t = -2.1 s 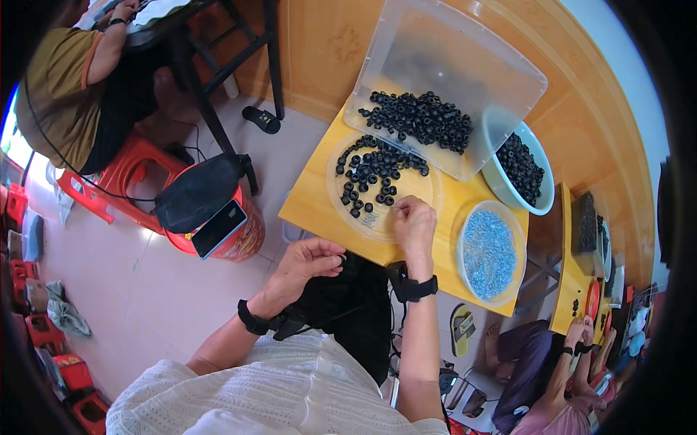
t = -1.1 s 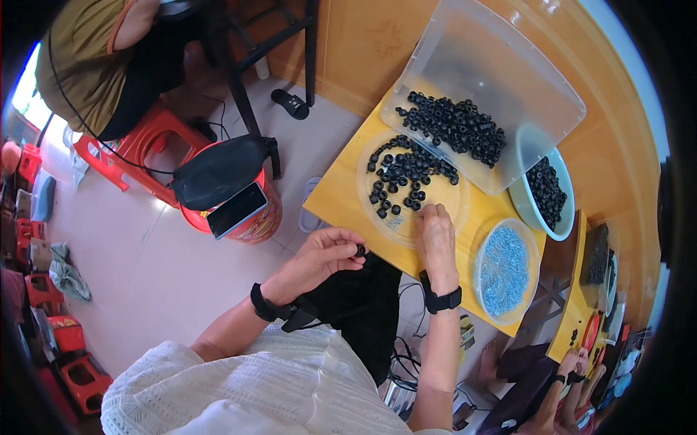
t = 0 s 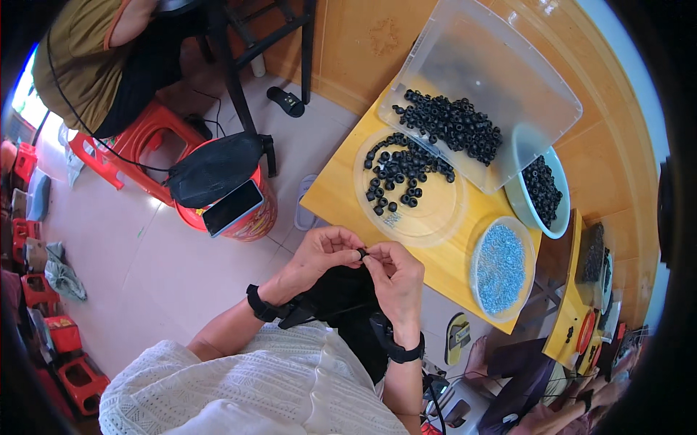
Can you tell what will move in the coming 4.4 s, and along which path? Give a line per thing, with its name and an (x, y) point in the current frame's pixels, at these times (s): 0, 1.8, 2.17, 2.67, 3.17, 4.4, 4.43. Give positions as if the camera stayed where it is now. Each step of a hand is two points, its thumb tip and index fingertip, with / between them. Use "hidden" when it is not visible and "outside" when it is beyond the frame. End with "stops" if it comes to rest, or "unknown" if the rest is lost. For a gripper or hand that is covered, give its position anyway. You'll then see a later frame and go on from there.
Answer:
black plastic barrel piece: (362, 253) (350, 244) (349, 245) (351, 245) (361, 249) (368, 249) (367, 248)
small black plastic insert: hidden hidden (428, 181) (433, 190) (372, 251) stops
left hand: (356, 254)/(360, 245) (340, 242)/(346, 236) (340, 244)/(345, 237) (343, 243)/(350, 236) (351, 247)/(359, 240) (364, 250)/(365, 240) (364, 250)/(365, 240)
right hand: (371, 258)/(372, 253) (461, 194)/(458, 187) (433, 186)/(433, 182) (437, 194)/(435, 193) (381, 253)/(383, 245) (371, 258)/(375, 251) (369, 258)/(374, 251)

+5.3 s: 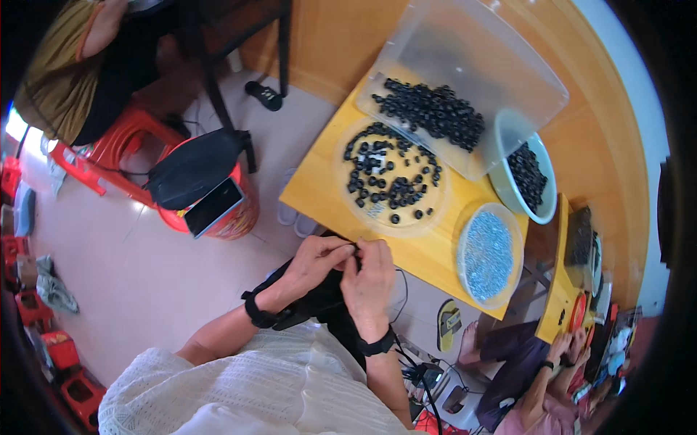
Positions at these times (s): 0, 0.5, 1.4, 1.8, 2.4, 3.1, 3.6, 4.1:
black plastic barrel piece: (418, 214) (418, 214) (418, 214) (418, 216) (361, 260) (345, 246) stops
left hand: (349, 249)/(354, 253) (348, 248)/(354, 258) (346, 249)/(354, 251) (347, 250)/(356, 252) (353, 252)/(359, 243) (339, 243)/(346, 238) (335, 242)/(343, 239) (333, 243)/(341, 239)
right hand: (354, 258)/(360, 243) (355, 255)/(358, 248) (494, 200)/(498, 189) (419, 223)/(421, 213) (361, 260)/(365, 248) (391, 211)/(391, 204) (412, 208)/(414, 204) (388, 207)/(390, 201)

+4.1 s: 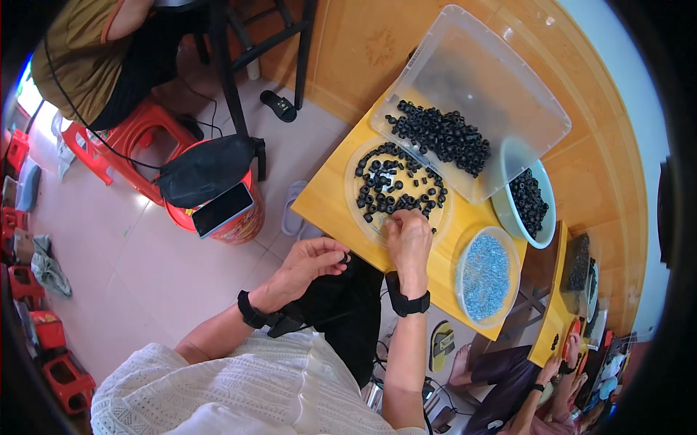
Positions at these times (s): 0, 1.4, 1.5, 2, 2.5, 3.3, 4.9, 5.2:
small black plastic insert: hidden hidden hidden hidden hidden hidden (378, 252) (363, 253)
left hand: (339, 254)/(346, 251) (338, 253)/(346, 251) (338, 253)/(346, 250) (339, 253)/(346, 250) (342, 248)/(348, 238) (343, 255)/(345, 246) (350, 249)/(356, 239) (350, 252)/(357, 241)
right hand: (393, 225)/(396, 219) (389, 219)/(389, 215) (389, 218)/(389, 215) (390, 215)/(390, 213) (366, 248)/(365, 243) (401, 248)/(403, 242) (383, 256)/(383, 244) (372, 257)/(368, 245)

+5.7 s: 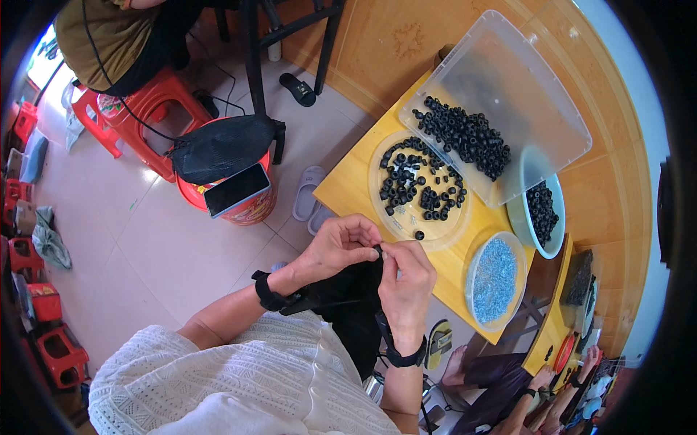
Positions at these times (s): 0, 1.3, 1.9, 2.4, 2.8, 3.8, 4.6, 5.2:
black plastic barrel piece: (378, 250) (389, 250) (396, 251) (579, 206) hidden hidden hidden hidden
black plastic barrel piece: (419, 235) (419, 235) (419, 235) (419, 235) (419, 235) (368, 257) stops
left hand: (376, 256)/(378, 239) (383, 246)/(389, 247) (386, 247)/(390, 254) (365, 237)/(373, 244) (366, 244)/(373, 248) (367, 250)/(374, 247) stops
right hand: (390, 253)/(387, 245) (387, 257)/(398, 248) (393, 257)/(404, 255) (573, 215)/(584, 211) (447, 235)/(450, 230) (406, 245)/(413, 235) (432, 227)/(432, 220) (426, 225)/(425, 212)

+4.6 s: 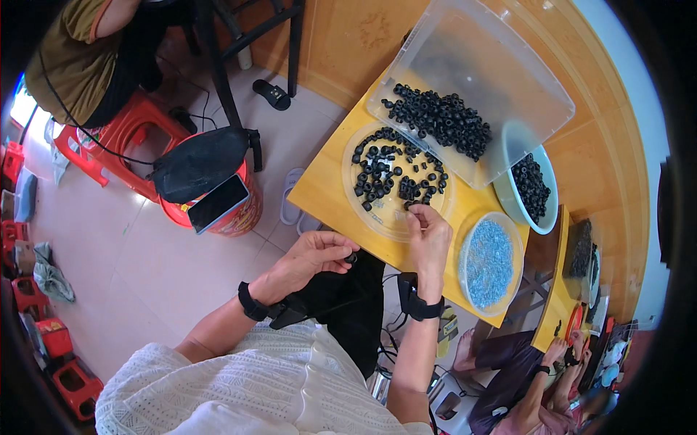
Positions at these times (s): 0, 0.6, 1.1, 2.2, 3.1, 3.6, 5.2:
black plastic barrel piece: (351, 258) (349, 258) (347, 258) (351, 259) (350, 241) (351, 247) (348, 240)
left hand: (348, 248)/(356, 248) (347, 249)/(355, 249) (344, 248)/(353, 250) (349, 248)/(355, 250) (341, 240)/(349, 232) (345, 247)/(351, 238) (339, 239)/(348, 229)
right hand: (415, 217)/(414, 210) (408, 216)/(405, 202) (405, 215)/(401, 202) (407, 214)/(406, 210) (365, 246)/(365, 240) (362, 253)/(364, 246) (398, 214)/(395, 202)

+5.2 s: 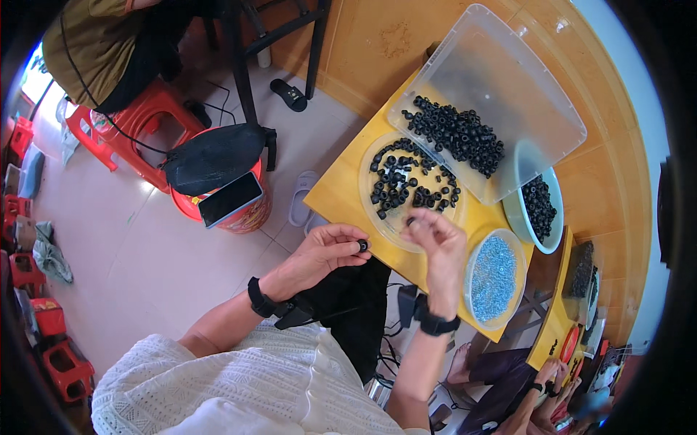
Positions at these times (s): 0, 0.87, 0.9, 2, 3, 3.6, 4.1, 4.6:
black plastic barrel piece: (362, 246) (365, 247) (365, 247) (370, 255) (367, 247) (365, 257) (373, 257) (373, 260)
small black plastic insert: (411, 222) (373, 250) (374, 250) (373, 256) hidden hidden hidden hidden
left hand: (353, 244)/(363, 235) (356, 245)/(364, 238) (356, 245)/(365, 239) (368, 259)/(370, 246) (362, 252)/(361, 245) (361, 258)/(368, 262) (366, 255)/(373, 261) (367, 257)/(370, 272)
right hand: (413, 224)/(410, 212) (382, 250)/(379, 241) (382, 250)/(379, 241) (380, 257)/(380, 254) (364, 259)/(372, 245) (367, 268)/(377, 249) (372, 264)/(381, 245) (373, 270)/(381, 252)

